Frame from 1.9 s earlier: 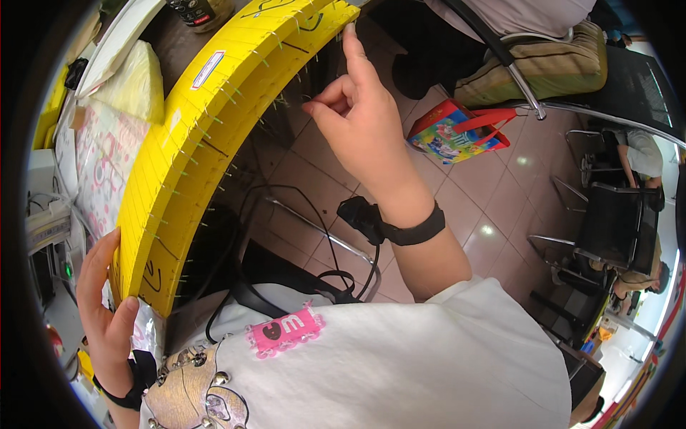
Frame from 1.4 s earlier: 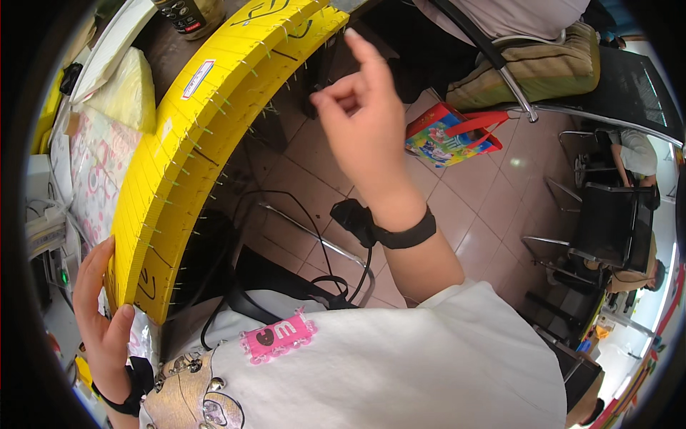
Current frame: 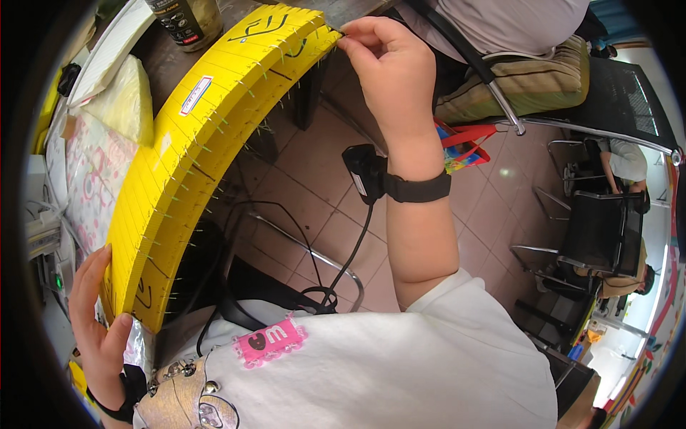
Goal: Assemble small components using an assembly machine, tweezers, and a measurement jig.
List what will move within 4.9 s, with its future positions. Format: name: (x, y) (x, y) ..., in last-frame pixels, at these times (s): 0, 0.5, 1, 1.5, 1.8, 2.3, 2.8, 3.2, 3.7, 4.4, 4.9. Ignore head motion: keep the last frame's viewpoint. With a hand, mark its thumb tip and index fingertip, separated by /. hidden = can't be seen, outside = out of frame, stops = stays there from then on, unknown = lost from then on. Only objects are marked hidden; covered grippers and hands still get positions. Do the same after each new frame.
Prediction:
small hook with tied line: (339, 31) (336, 40) (340, 35) (340, 35) (337, 27) (336, 27) (337, 21) (324, 63) (324, 56) (305, 65) (304, 71)
right hand: (346, 42)/(350, 30) (341, 54)/(344, 52) (345, 46)/(354, 32) (344, 47)/(347, 33) (353, 33)/(343, 21) (350, 30)/(340, 23) (351, 19)/(344, 7) (334, 69)/(353, 60) (327, 69)/(347, 62) (319, 58)/(329, 50) (315, 74)/(328, 60)

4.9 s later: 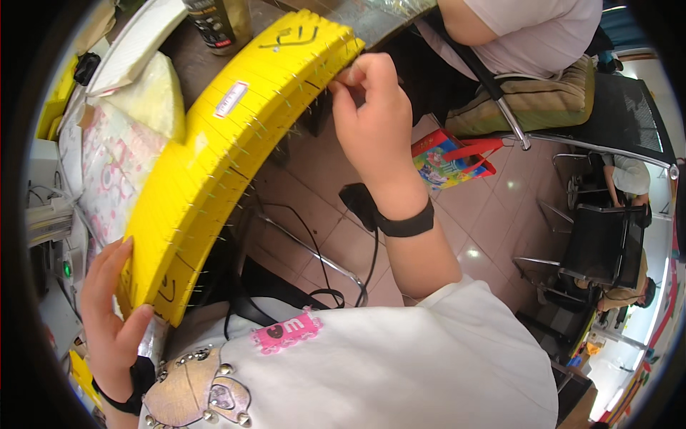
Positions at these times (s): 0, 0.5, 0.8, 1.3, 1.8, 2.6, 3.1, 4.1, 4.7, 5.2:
yellow notched jig board with label: (198, 150) (203, 165) (207, 162) (197, 172) (200, 184) stops
left hand: (149, 311)/(125, 248) (186, 309)/(139, 242) (191, 297)/(145, 236) (191, 299)/(138, 236) outside/(127, 421) (135, 423)/(130, 417) (129, 408)/(124, 405) (130, 378)/(118, 368) (124, 381)/(114, 376) (113, 388)/(104, 384)
right hand: (340, 87)/(354, 75) (300, 142)/(319, 122) (318, 137)/(324, 136) (478, 199)/(474, 187) outside (111, 366)/(110, 367) (105, 384)/(102, 381) (117, 337)/(113, 335) (119, 340)/(115, 338) (105, 373)/(104, 368)

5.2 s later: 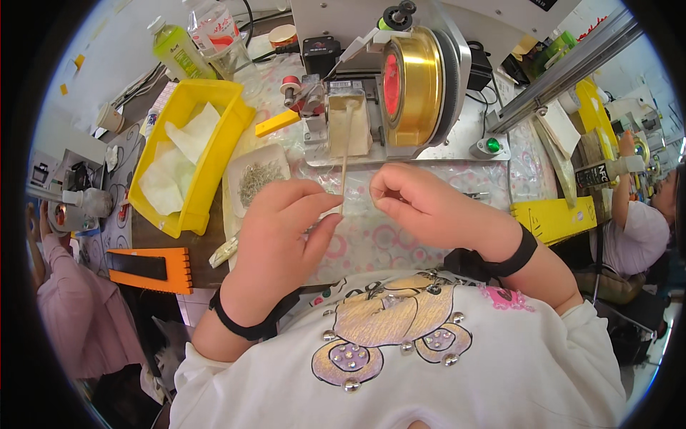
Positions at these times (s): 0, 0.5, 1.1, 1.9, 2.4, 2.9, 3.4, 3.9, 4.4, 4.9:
small metal hook: (372, 197) (370, 213) (301, 206) (311, 151) (327, 94) (326, 93) (326, 95) (329, 94) hidden hidden
yellow clamp lever: (277, 123) (277, 123) (277, 123) (277, 123) hidden hidden hidden (302, 133) (305, 134) hidden
left hand: (331, 221)/(334, 202) (357, 226)/(361, 218) (291, 204)/(291, 208) (264, 107)/(263, 103) (311, 91)/(308, 85) (308, 103)/(312, 83) (299, 92)/(305, 73) (278, 58)/(331, 77) (273, 64)/(319, 76) (345, 161)/(328, 127)
right hand: (380, 204)/(383, 200) (375, 216)/(378, 214) (322, 216)/(329, 206) (315, 137)/(317, 148) (335, 101)/(333, 109) (326, 94)/(329, 102) (326, 93)/(330, 100) (328, 95)/(332, 100) (333, 133)/(330, 138) (402, 195)/(400, 177)

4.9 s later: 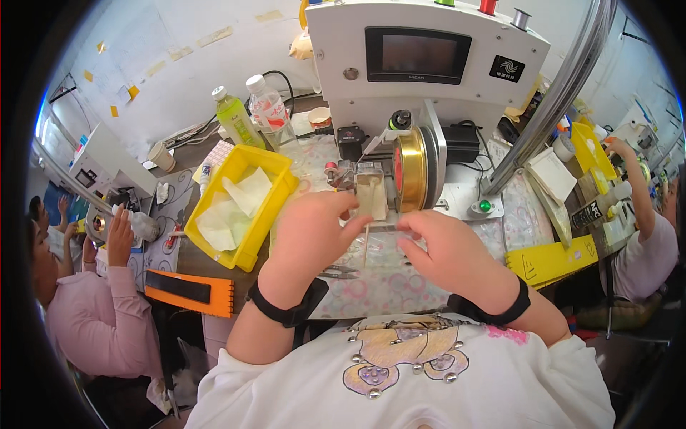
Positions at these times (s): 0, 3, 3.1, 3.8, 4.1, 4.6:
clear fishing line strand: hidden (615, 39) (620, 43) (615, 59) (614, 62) (581, 117)
left hand: (366, 222)/(355, 197) (592, 68)/outside (604, 61)/outside (610, 60)/(608, 73) (610, 76)/(606, 87) outside
right hand: (404, 244)/(404, 232) (625, 38)/(611, 34) (633, 46)/(620, 42) (630, 42)/(619, 40) (625, 50)/(615, 47) (519, 261)/(493, 226)

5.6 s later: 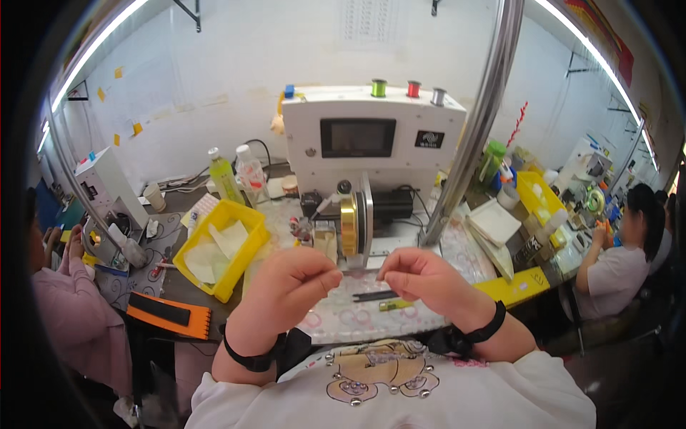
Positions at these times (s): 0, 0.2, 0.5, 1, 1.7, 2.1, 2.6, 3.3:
clear fishing line strand: (360, 276) (372, 266) (379, 254) (335, 239) (323, 233) (319, 229) (318, 229) hidden
left hand: (338, 277)/(332, 282) (347, 273)/(347, 273) (325, 275)/(323, 270) (333, 263)/(323, 248) (303, 231)/(307, 243) (288, 224)/(285, 232) (286, 227)/(283, 234) (274, 231)/(280, 235)
right hand: (386, 279)/(381, 280) (398, 267)/(397, 268) (432, 237)/(431, 239) (373, 232)/(372, 235) (381, 240)/(382, 243) (379, 239)/(378, 241) (380, 236)/(379, 237) (404, 241)/(408, 242)

